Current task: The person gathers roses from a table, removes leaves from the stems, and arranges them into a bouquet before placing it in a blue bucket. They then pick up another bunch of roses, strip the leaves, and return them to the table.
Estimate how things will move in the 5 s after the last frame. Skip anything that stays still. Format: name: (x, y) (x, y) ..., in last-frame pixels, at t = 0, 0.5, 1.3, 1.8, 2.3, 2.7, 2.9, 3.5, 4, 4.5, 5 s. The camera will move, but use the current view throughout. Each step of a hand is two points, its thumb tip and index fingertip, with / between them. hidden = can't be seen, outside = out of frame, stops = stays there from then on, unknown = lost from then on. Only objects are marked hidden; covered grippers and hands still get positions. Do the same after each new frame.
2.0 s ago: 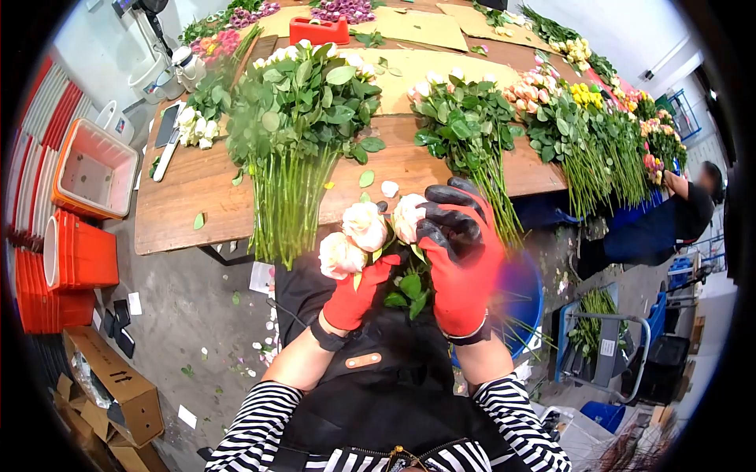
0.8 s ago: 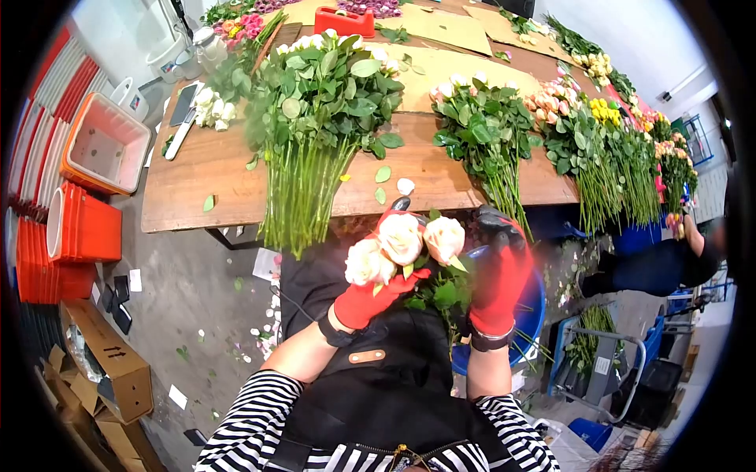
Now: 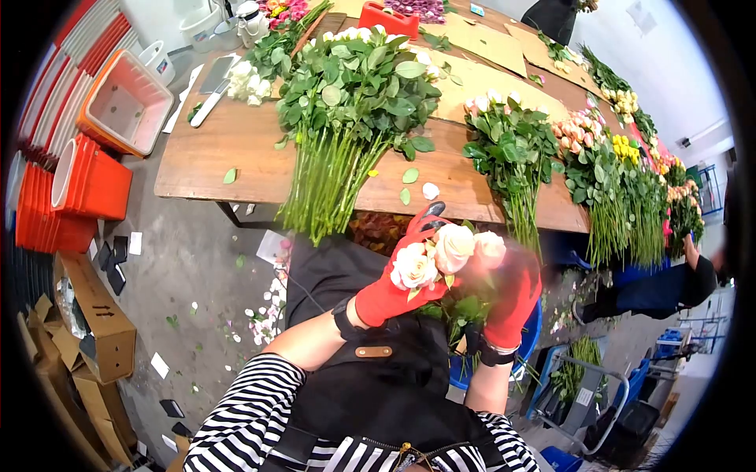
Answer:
bunch of three pale pink roses: (455, 274) (449, 265) (432, 244) (454, 247) (483, 244) (578, 161) (538, 154) hidden hidden hidden hidden
bunch of five pale pink roses: hidden hidden hidden hidden hidden hidden hidden hidden (368, 106) (381, 116) (387, 111)
left hand: (452, 279)/(445, 231) (441, 284)/(438, 236) (424, 241)/(429, 225) (459, 254)/(445, 215) (463, 265)/(446, 201) (441, 240)/(432, 194) (416, 233)/(409, 194) (340, 187)/(305, 156) (349, 190)/(338, 175) (348, 193)/(346, 184) (335, 200)/(326, 189)
right hand: (519, 265)/(512, 250) (503, 271)/(509, 249) (434, 320)/(450, 302) (447, 341)/(446, 333) (466, 324)/(459, 321) (563, 225)/(569, 218) (536, 191)/(560, 185) (443, 202)/(468, 172) (345, 163)/(366, 160) (377, 171)/(371, 156) (365, 172)/(386, 161)

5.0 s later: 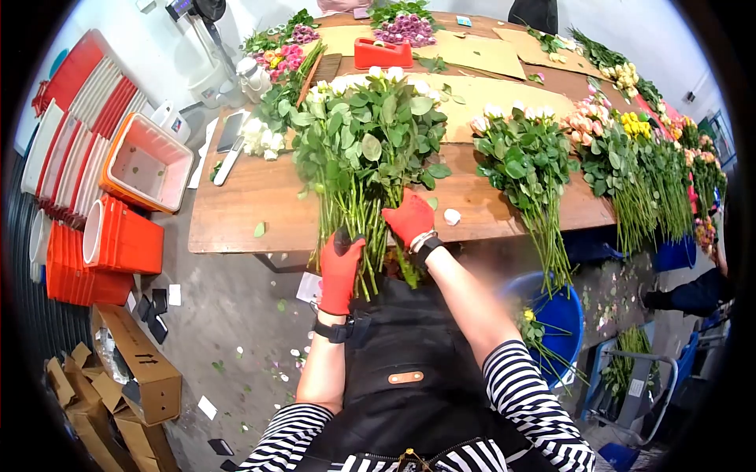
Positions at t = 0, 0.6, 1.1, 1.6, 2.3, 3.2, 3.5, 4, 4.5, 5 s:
bunch of five pale pink roses: (396, 147) (437, 95) (460, 160) (448, 241) (496, 316) (474, 297) (471, 293) (471, 294) (472, 278) (458, 262)
left hand: (361, 242)/(351, 232) (394, 253)/(375, 220) (394, 241)/(378, 213) (437, 288)/(433, 248) (489, 332)/(498, 283) (469, 323)/(471, 279) (463, 323)/(463, 277) (467, 317)/(473, 289) (473, 300)/(467, 281) (456, 281)/(452, 256)
right hand: (386, 210)/(404, 196) (439, 190)/(456, 172) (469, 246)/(483, 229) (475, 306)/(482, 294) (476, 311)/(481, 300) (474, 317)/(481, 304) (473, 317)/(480, 303) (469, 317)/(477, 302) (464, 314)/(471, 298) (464, 312)/(466, 299)

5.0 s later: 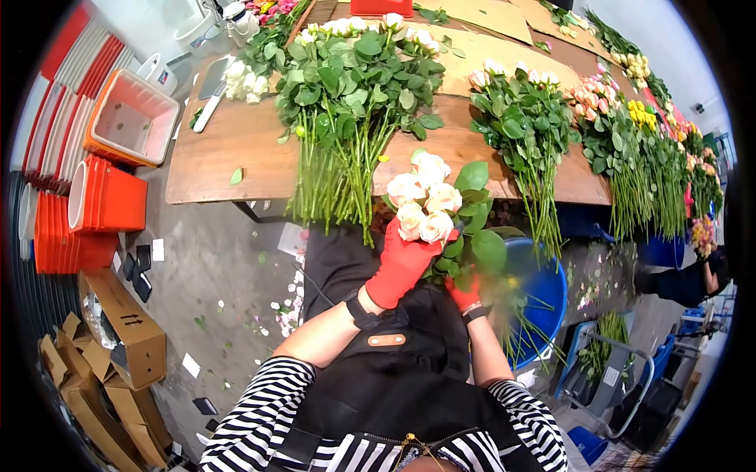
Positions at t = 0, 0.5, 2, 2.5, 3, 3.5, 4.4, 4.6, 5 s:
bunch of five pale pink roses: (444, 219) (424, 202) (523, 111) (523, 111) (523, 111) (523, 111) hidden hidden hidden
bunch of five peach roses: hidden hidden hidden (382, 90) (400, 88) (411, 76) (399, 189) (410, 185) (418, 212)
left hand: (441, 239)/(438, 211) (415, 202)/(393, 177) (337, 202)/(314, 177) (324, 201)/(298, 178) (358, 205)/(343, 180) (367, 204)/(361, 186) (395, 239)/(389, 184) (420, 218)/(400, 181) (410, 245)/(421, 217)
right hand: (446, 274)/(450, 260) (448, 271)/(462, 251) (387, 193)/(402, 166) (373, 162)/(378, 148) (380, 145)/(386, 140) (407, 145)/(409, 134) (459, 276)/(463, 259) (462, 283)/(465, 268) (457, 295)/(469, 281)

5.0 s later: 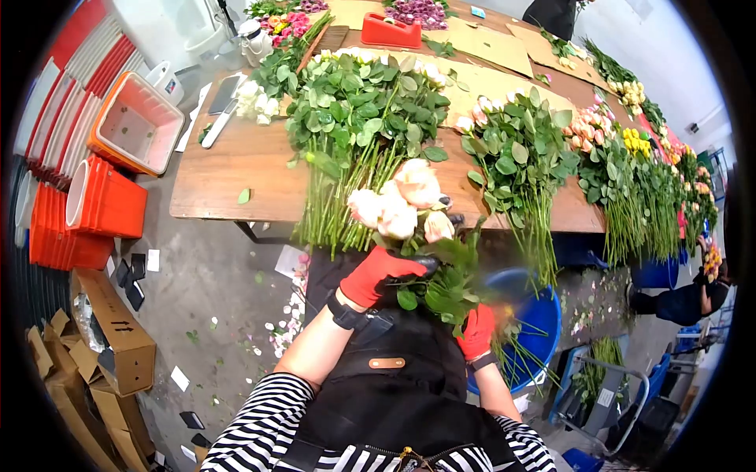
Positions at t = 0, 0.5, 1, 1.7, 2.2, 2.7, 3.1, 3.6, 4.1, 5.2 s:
bunch of five peach roses: (423, 242) (451, 282) (462, 294) (458, 284) (456, 278) (450, 277) (454, 283) (453, 283) (443, 276) (443, 287)
left hand: (419, 273)/(429, 248) (446, 322)/(457, 288) (452, 322)/(467, 291) (460, 319)/(472, 295) (462, 306)/(469, 279) (460, 303)/(464, 280) (464, 299)/(465, 261) (461, 312)/(461, 261) (456, 298)/(459, 256) (458, 305)/(462, 256)
right hand: (457, 321)/(468, 308) (522, 311)/(527, 286) (482, 325)/(505, 291) (475, 313)/(499, 274) (504, 302)/(526, 267) (462, 291)/(489, 260) (464, 301)/(493, 264) (461, 316)/(489, 271) (473, 314)/(489, 263) (488, 288)/(489, 239)

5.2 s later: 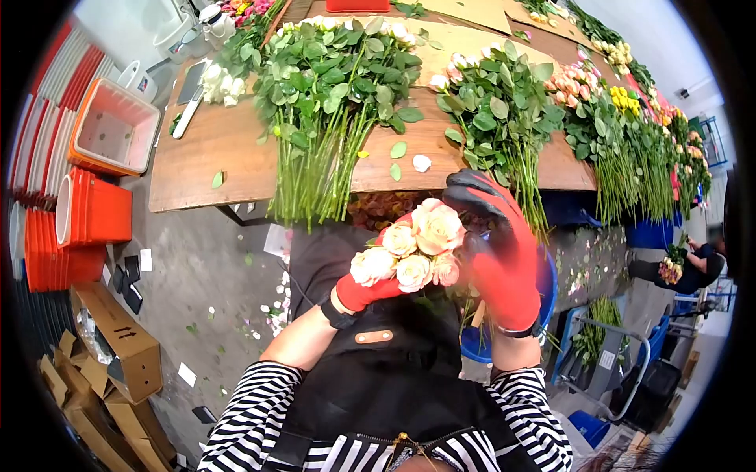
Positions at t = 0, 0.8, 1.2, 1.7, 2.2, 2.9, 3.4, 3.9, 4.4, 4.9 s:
bunch of five peach roses: (419, 253) (440, 226) (439, 224) (436, 201) (440, 204) (436, 200) (433, 198) (435, 193) (451, 212) (475, 242)
left hand: (437, 271)/(438, 217) (446, 258)/(418, 201) (440, 270)/(429, 183) (432, 233)/(422, 183) (433, 219)/(418, 182) (435, 215)/(415, 175) (436, 214)/(418, 177) (431, 209)/(413, 172) (429, 220)/(427, 178) (436, 232)/(448, 201)
right hand: (463, 251)/(460, 195) (390, 280)/(478, 174) (425, 296)/(462, 161) (451, 255)/(497, 143) (443, 207)/(471, 174) (443, 208)/(466, 185) (454, 208)/(476, 185) (520, 213)/(508, 200) (467, 225)/(468, 179) (493, 221)/(491, 189)

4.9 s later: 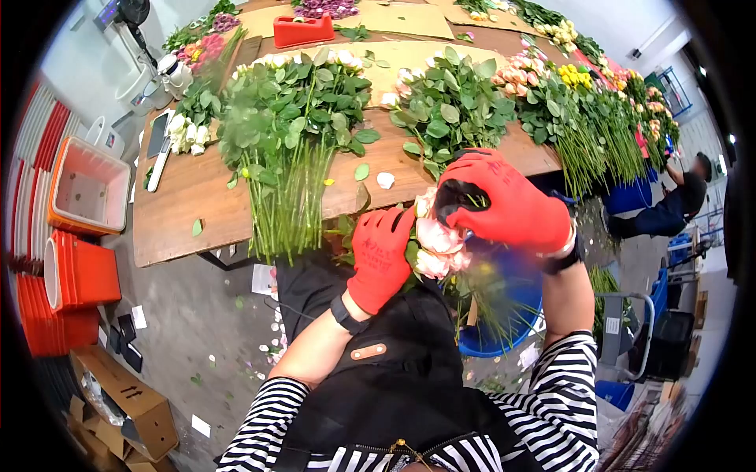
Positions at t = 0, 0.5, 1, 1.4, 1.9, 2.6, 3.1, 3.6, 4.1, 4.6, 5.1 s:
bunch of five peach roses: (442, 242) (415, 236) (373, 231) (367, 236) (366, 242) (380, 251) (368, 259) (382, 274) (377, 294) (359, 258) (357, 270)
left hand: (406, 241)/(411, 210) (396, 235)/(386, 209) (342, 219)/(368, 195) (383, 236)/(352, 200) (342, 228)/(366, 206) (381, 257)/(387, 215) (348, 245)/(379, 218) (370, 287)/(396, 238) (351, 299)/(394, 259) (362, 252)/(371, 235) (321, 265)/(346, 255)
right hand: (453, 219)/(445, 191) (479, 179)/(469, 155) (433, 224)/(413, 180) (382, 240)/(371, 200) (384, 225)/(380, 206) (403, 215)/(394, 199) (441, 194)/(438, 156) (392, 242)/(382, 207) (399, 198)/(388, 189) (393, 242)/(380, 215) (391, 243)/(383, 218)

